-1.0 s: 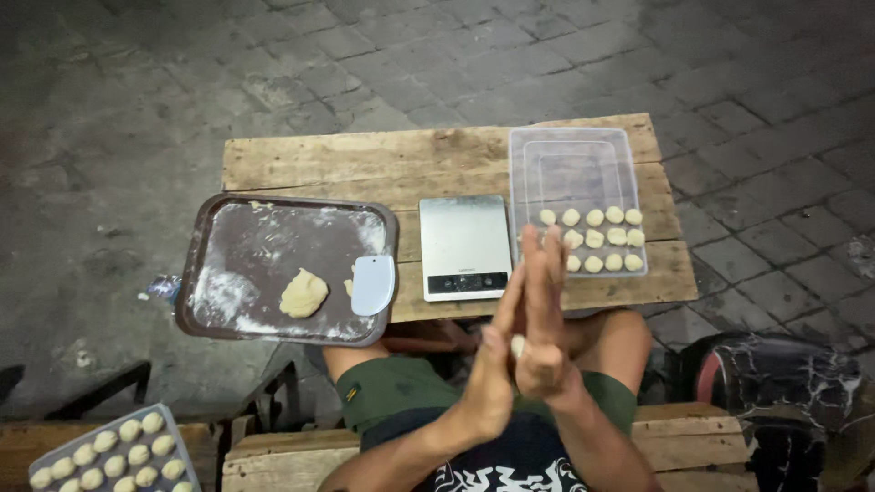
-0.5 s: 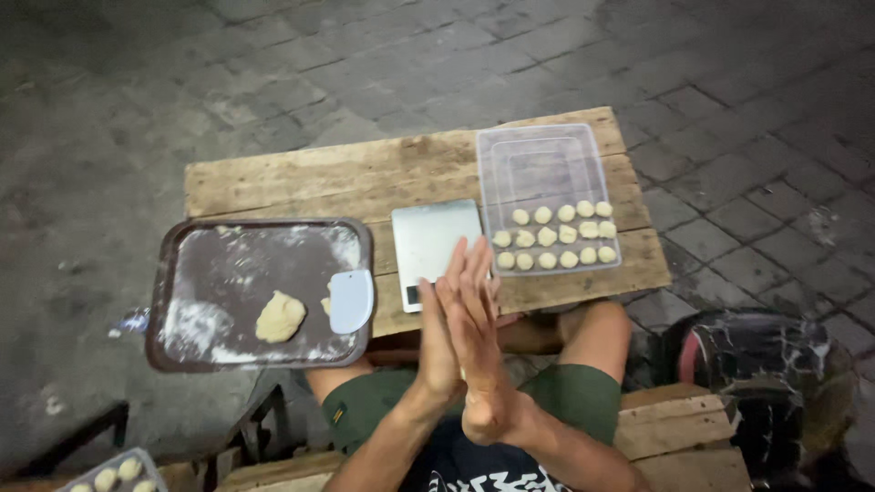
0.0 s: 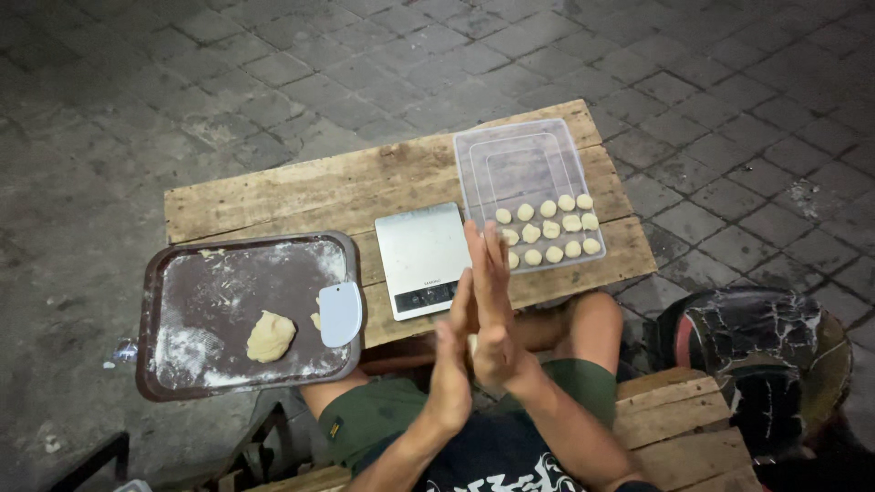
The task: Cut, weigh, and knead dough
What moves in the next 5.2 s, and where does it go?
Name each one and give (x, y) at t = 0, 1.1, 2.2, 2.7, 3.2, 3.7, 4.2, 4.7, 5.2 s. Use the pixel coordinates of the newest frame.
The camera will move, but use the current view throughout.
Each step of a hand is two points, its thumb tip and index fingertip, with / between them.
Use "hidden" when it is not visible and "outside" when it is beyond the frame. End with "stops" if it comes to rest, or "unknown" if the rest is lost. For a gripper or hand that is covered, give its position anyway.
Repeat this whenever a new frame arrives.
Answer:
small round dough ball: (473, 346) hidden (485, 212) (477, 216) stops
left hand: (441, 330)/(462, 280) (479, 317)/(480, 287) (360, 300)/(397, 287) (330, 313)/(366, 300) (330, 313)/(343, 303) (285, 339)/(285, 327) (299, 334)/(300, 324) (290, 338)/(291, 326) (279, 352)/(268, 335)
right hand: (493, 356)/(474, 257) (506, 288)/(502, 233) (477, 227)/(479, 215) (486, 224)/(484, 220) (490, 239)/(476, 226) (438, 322)/(439, 298) (428, 306)/(442, 280) (448, 269)/(436, 256) (463, 271)/(457, 246)

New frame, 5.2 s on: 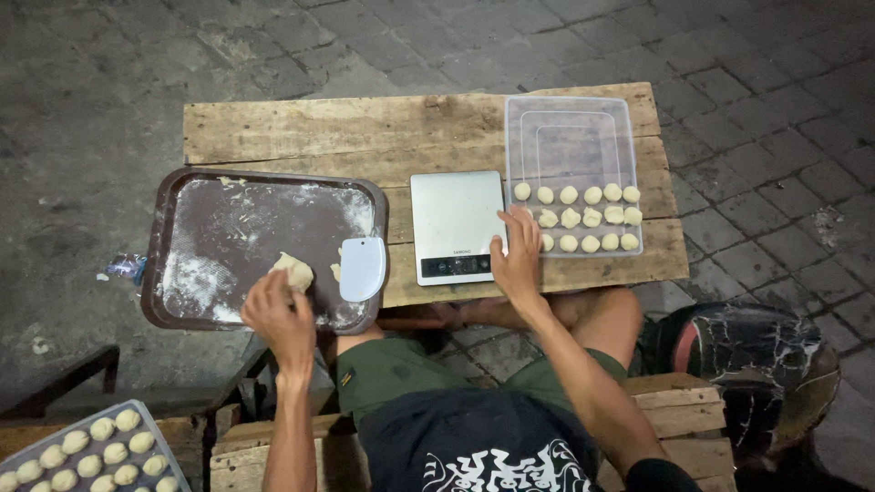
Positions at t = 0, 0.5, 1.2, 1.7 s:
pale blue dough scraper: (362, 268) (362, 268) (366, 251) (364, 248)
left hand: (297, 299)/(288, 280) (335, 283)/(335, 268) (349, 282)/(345, 278) (342, 283)/(337, 278)
right hand: (499, 246)/(498, 220) (508, 272)/(511, 255) (488, 282)/(489, 266) (492, 286)/(489, 275)

